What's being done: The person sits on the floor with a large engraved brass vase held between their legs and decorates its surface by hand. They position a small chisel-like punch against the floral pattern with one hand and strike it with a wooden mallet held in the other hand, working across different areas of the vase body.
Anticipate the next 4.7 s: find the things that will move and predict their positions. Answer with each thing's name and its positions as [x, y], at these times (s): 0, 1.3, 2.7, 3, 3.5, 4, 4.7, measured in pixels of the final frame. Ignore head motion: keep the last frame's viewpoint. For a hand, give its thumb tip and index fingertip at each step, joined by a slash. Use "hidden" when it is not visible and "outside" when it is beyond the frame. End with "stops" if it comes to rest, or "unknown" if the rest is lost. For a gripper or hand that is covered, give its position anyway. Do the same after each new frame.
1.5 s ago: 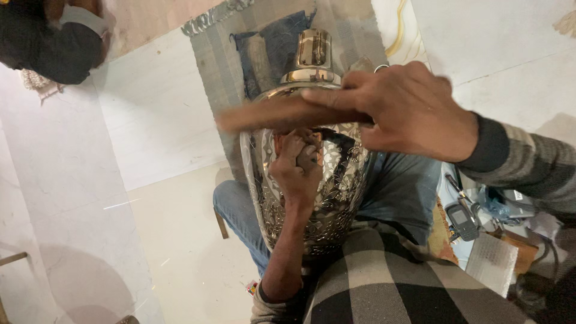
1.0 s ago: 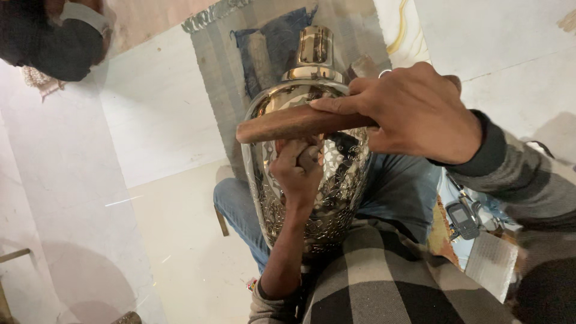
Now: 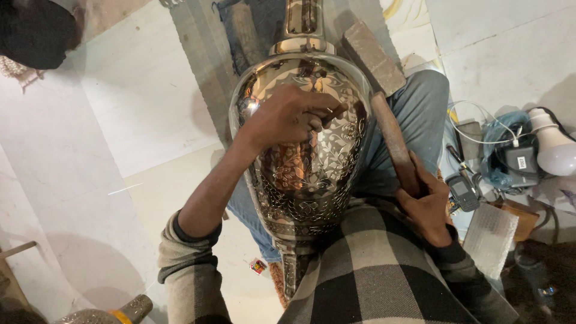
wooden mallet stick: [397, 148] [439, 135] [312, 90] [289, 75] [400, 100] [409, 123] [397, 121]
small metal chisel punch: [328, 114] [331, 118] [298, 130] [298, 117] [308, 112] [323, 112] [335, 123]
left hand: [315, 122]/[342, 106] [318, 121]/[348, 106] [305, 126]/[297, 117] [304, 126]/[302, 121] [311, 121]/[316, 113] [313, 129]/[333, 101] [320, 131]/[348, 118]
right hand: [399, 190]/[410, 155] [409, 177]/[434, 145] [359, 96]/[296, 66] [361, 89]/[302, 47] [384, 143]/[399, 96] [398, 173]/[419, 132] [398, 173]/[422, 135]

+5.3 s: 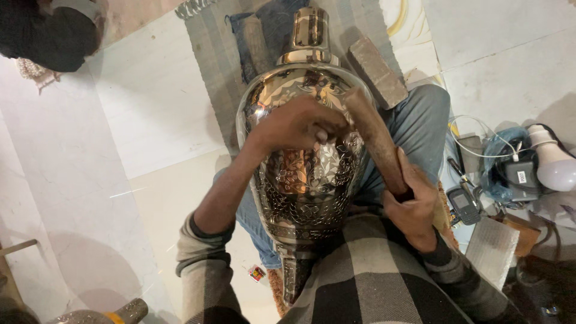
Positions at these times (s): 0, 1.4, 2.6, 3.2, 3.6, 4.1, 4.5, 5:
wooden mallet stick: [379, 144] [314, 90] [336, 121] [385, 152] [451, 111] [472, 90] [381, 116] [464, 152]
small metal chisel punch: [335, 131] [309, 136] [313, 147] [350, 146] [339, 131] [333, 127] [340, 129] [370, 145]
left hand: [326, 131]/[348, 127] [303, 148]/[309, 137] [309, 154]/[321, 127] [331, 145]/[363, 139] [325, 141]/[352, 121] [319, 143]/[342, 115] [329, 138]/[355, 119] [350, 141]/[375, 143]
right hand: [387, 190]/[399, 154] [387, 130]/[346, 92] [394, 140]/[368, 99] [388, 189]/[413, 160] [414, 174]/[440, 133] [425, 145]/[441, 110] [418, 153]/[418, 103] [397, 179]/[435, 153]

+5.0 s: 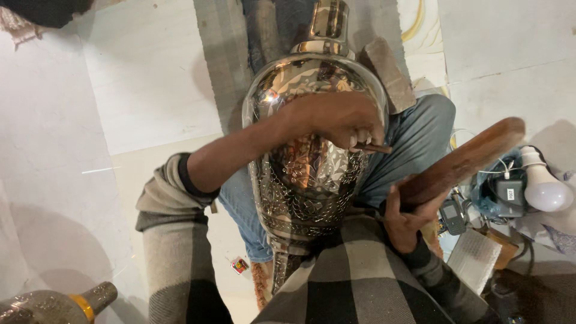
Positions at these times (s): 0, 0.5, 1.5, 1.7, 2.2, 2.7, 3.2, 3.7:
wooden mallet stick: [459, 165] [405, 175] [428, 169] [413, 149] [427, 167] [404, 151] [401, 141] [415, 165]
small metal chisel punch: [371, 148] [365, 155] [383, 132] [381, 131] [373, 137] [359, 122] [345, 120] [279, 120]
left hand: [351, 141]/[376, 146] [357, 147]/[368, 165] [360, 131]/[382, 140] [359, 132]/[379, 137] [355, 133]/[376, 140] [339, 129]/[369, 118] [332, 127]/[359, 113] [288, 133]/[283, 114]
right hand: [391, 184]/[431, 162] [399, 173]/[422, 166] [386, 178]/[412, 163] [384, 173]/[406, 157] [393, 189]/[421, 170] [399, 190]/[418, 155] [419, 182]/[435, 134] [399, 188]/[416, 151]

